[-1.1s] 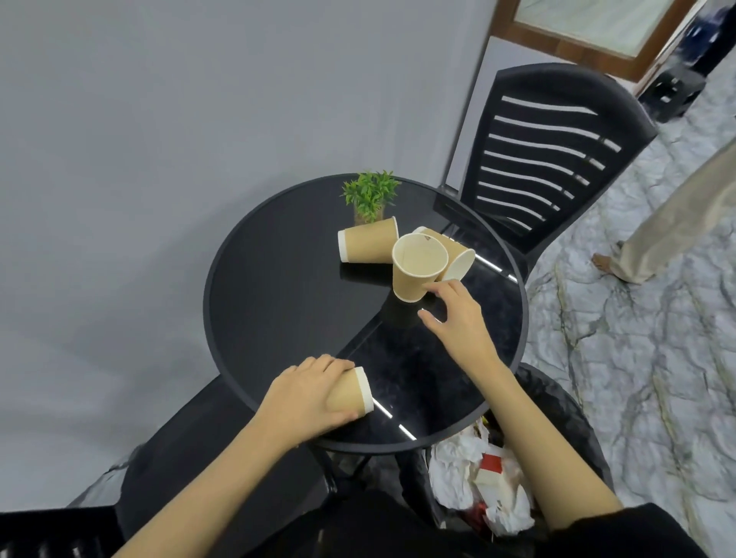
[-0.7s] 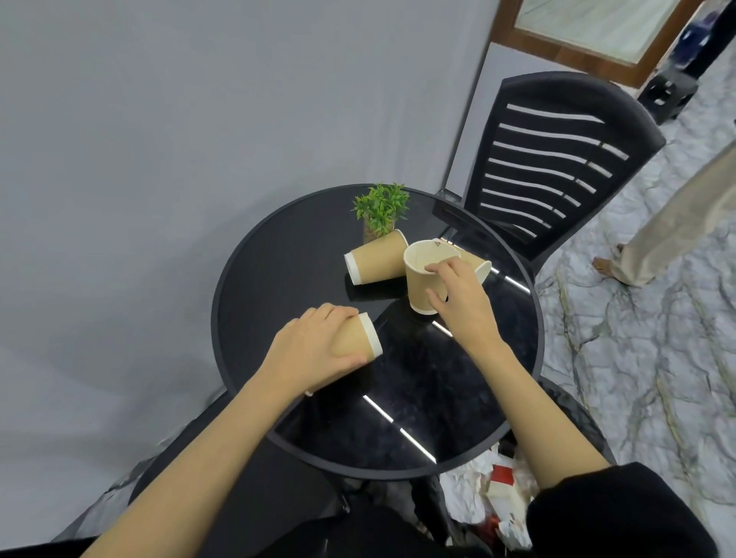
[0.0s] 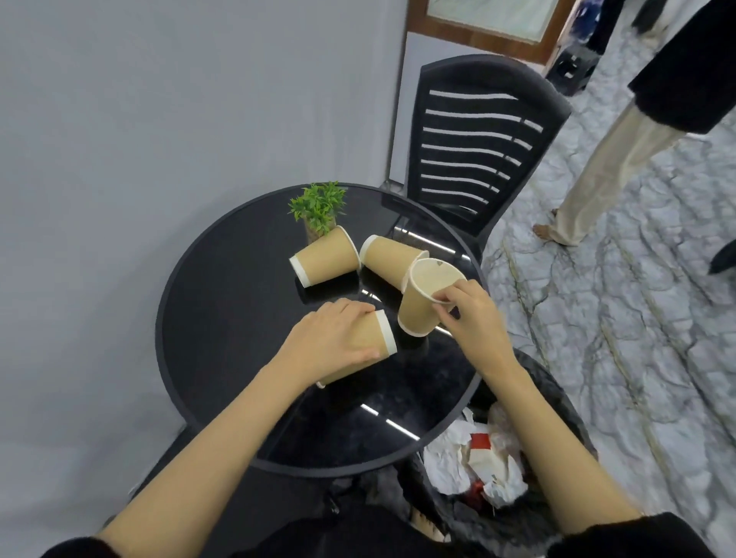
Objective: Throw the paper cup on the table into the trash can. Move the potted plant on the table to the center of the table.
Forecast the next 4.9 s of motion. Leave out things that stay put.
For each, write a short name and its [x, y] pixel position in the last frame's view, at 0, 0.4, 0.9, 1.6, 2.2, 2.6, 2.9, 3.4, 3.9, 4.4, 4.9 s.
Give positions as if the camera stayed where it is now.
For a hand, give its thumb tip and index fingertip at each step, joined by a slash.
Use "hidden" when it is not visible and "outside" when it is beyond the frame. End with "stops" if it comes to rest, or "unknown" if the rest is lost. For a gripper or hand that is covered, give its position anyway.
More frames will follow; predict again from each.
brown paper cup: [361, 343] [481, 373] [448, 441] [448, 441] [448, 441] [448, 441] [448, 441] [448, 441] [448, 441] [448, 441] hidden
brown paper cup: [428, 297] [559, 372] [492, 497] stops
brown paper cup: [325, 258] [325, 258] [325, 258] [330, 262] [332, 276] [353, 287] [417, 298] [508, 414] [451, 476] stops
brown paper cup: [391, 261] [391, 261] [391, 261] [392, 260] [392, 269] [419, 279] [500, 306] [554, 459] [483, 411] [483, 411] hidden
left hand: [384, 348]/[377, 299] [535, 396]/[536, 342] [515, 387]/[521, 344] [325, 276]/[320, 245] [320, 280]/[311, 240] [340, 287]/[336, 247] [407, 303]/[412, 257] [537, 407]/[552, 353] [493, 379]/[501, 331] [362, 345]/[356, 305] [324, 348]/[312, 322]
right hand: [438, 303]/[437, 302] [596, 391]/[598, 387] [561, 377]/[563, 357] [410, 265]/[413, 241] [392, 285]/[406, 246] [420, 298]/[438, 255] [498, 327]/[526, 293] [574, 453]/[584, 424] [552, 390]/[560, 358] [422, 320]/[421, 292] [359, 294]/[354, 278]

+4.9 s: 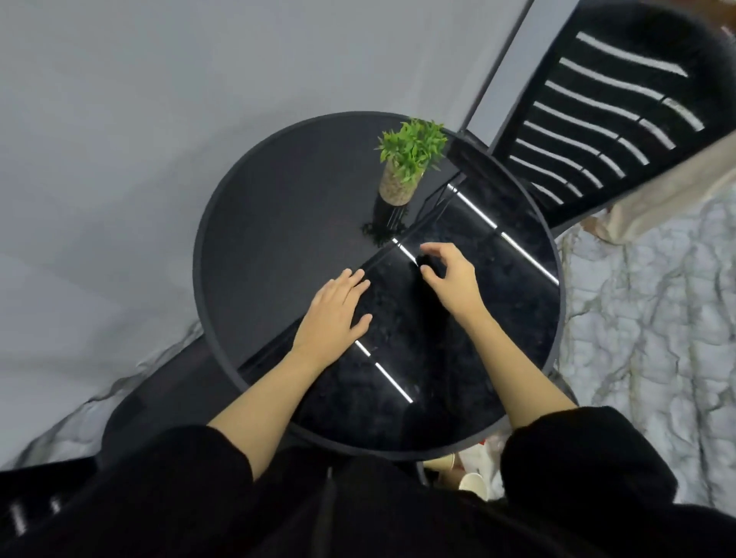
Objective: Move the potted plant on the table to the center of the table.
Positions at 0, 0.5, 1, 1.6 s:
small potted plant: [407, 161] [407, 159] [424, 187] [424, 235]
right hand: [424, 268]/[423, 248] [391, 201]/[418, 175] [399, 219]/[418, 197] [402, 269]/[422, 240]

